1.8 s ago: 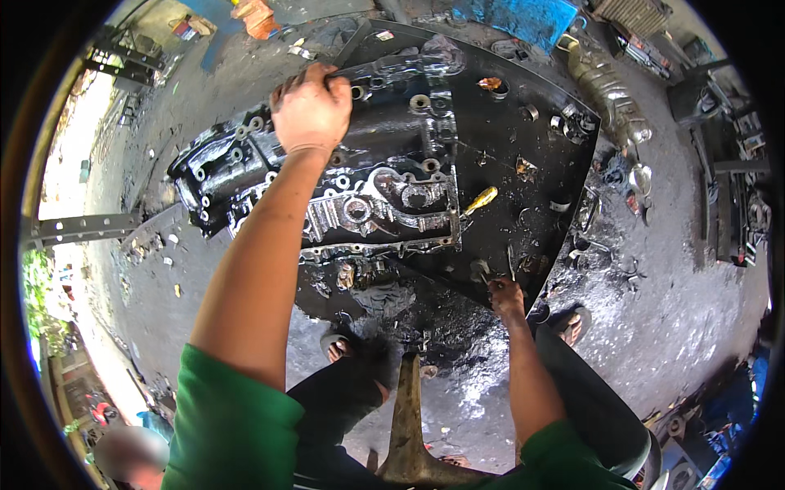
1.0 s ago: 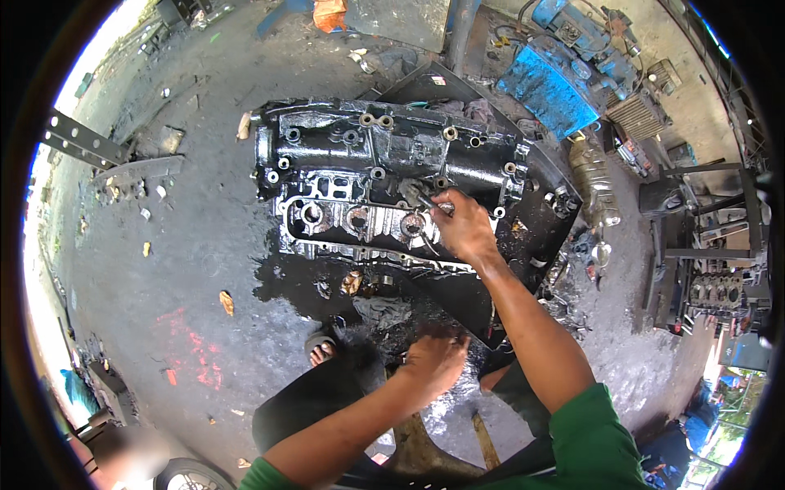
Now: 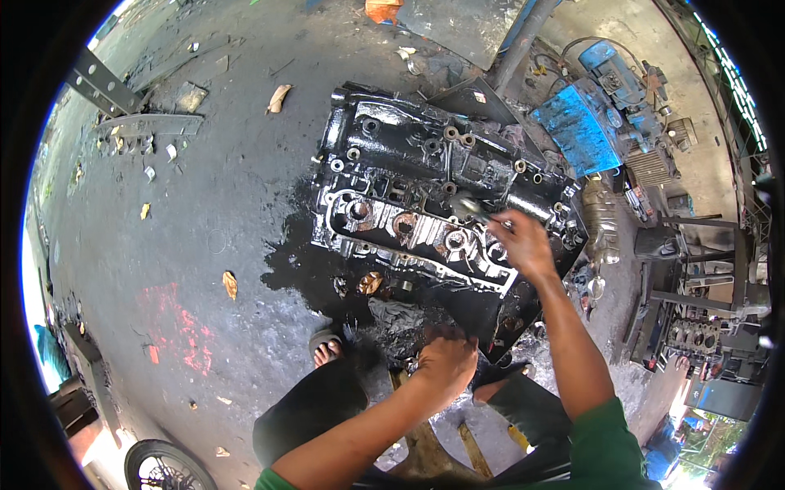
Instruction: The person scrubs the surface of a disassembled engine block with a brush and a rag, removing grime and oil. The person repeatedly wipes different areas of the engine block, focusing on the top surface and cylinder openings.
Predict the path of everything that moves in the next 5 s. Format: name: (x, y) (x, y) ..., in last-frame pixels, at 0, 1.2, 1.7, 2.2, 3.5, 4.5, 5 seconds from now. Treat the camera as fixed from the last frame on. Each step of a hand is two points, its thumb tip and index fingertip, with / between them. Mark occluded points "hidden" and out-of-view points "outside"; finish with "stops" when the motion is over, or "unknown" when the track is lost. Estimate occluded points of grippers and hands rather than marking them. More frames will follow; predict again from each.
small cleaning paintbrush: (480, 213) (454, 211) (458, 198) (471, 200) (454, 217) (476, 210) (461, 204)
left hand: (459, 358)/(461, 343) (438, 357)/(432, 339) (465, 394)/(437, 356) (451, 365)/(444, 349) (450, 344)/(448, 333) (498, 397)/(468, 360) (467, 402)/(470, 375)
right hand: (488, 225)/(497, 222) (455, 213)/(459, 208) (462, 209)/(467, 201) (464, 206)/(467, 205) (460, 231)/(467, 223) (487, 222)/(495, 219) (459, 212)/(463, 211)

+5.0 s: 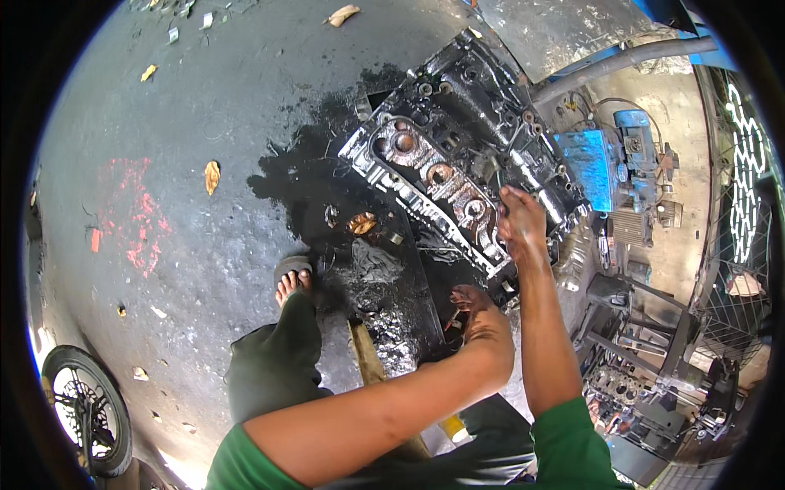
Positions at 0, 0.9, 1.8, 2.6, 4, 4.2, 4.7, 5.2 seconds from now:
small cleaning paintbrush: (499, 179) (508, 182) (476, 144) (465, 124) (445, 144) (418, 227) (454, 163) (463, 157)
left hand: (459, 364)/(464, 338) (440, 356)/(467, 337) (433, 357)/(458, 339) (465, 366)/(467, 349) (437, 365)/(440, 344) (434, 361)/(435, 346) (420, 343)/(413, 340) (426, 342)/(421, 338)
right hand: (496, 185)/(496, 185) (507, 190)/(508, 187) (493, 151)/(503, 151) (484, 138)/(488, 138) (446, 153)/(446, 164) (439, 237)/(442, 241) (459, 194)/(459, 183) (467, 164)/(463, 157)

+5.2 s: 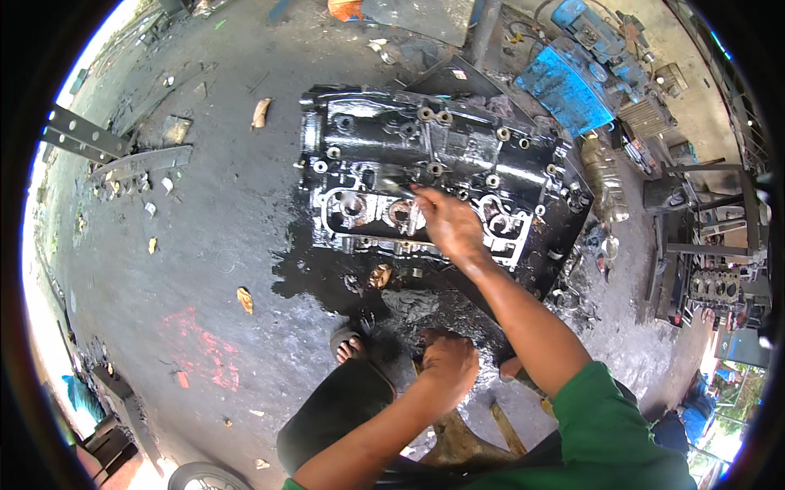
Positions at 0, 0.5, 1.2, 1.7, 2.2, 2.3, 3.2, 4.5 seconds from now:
small cleaning paintbrush: (404, 189) (384, 187) (380, 192) (420, 201) (463, 242) (484, 293) (475, 309) (502, 201)
left hand: (459, 366)/(454, 364) (460, 371)/(458, 359) (466, 367)/(463, 357) (430, 326)/(424, 322) (379, 228)/(356, 191) (379, 224)/(357, 187) (400, 228)/(365, 198) (469, 307)/(456, 282)
right hand: (407, 194)/(406, 187) (402, 204)/(402, 189) (402, 207)/(404, 196) (436, 213)/(436, 201) (475, 262)/(475, 256) (500, 299)/(498, 292) (487, 310)/(488, 311) (516, 208)/(516, 195)

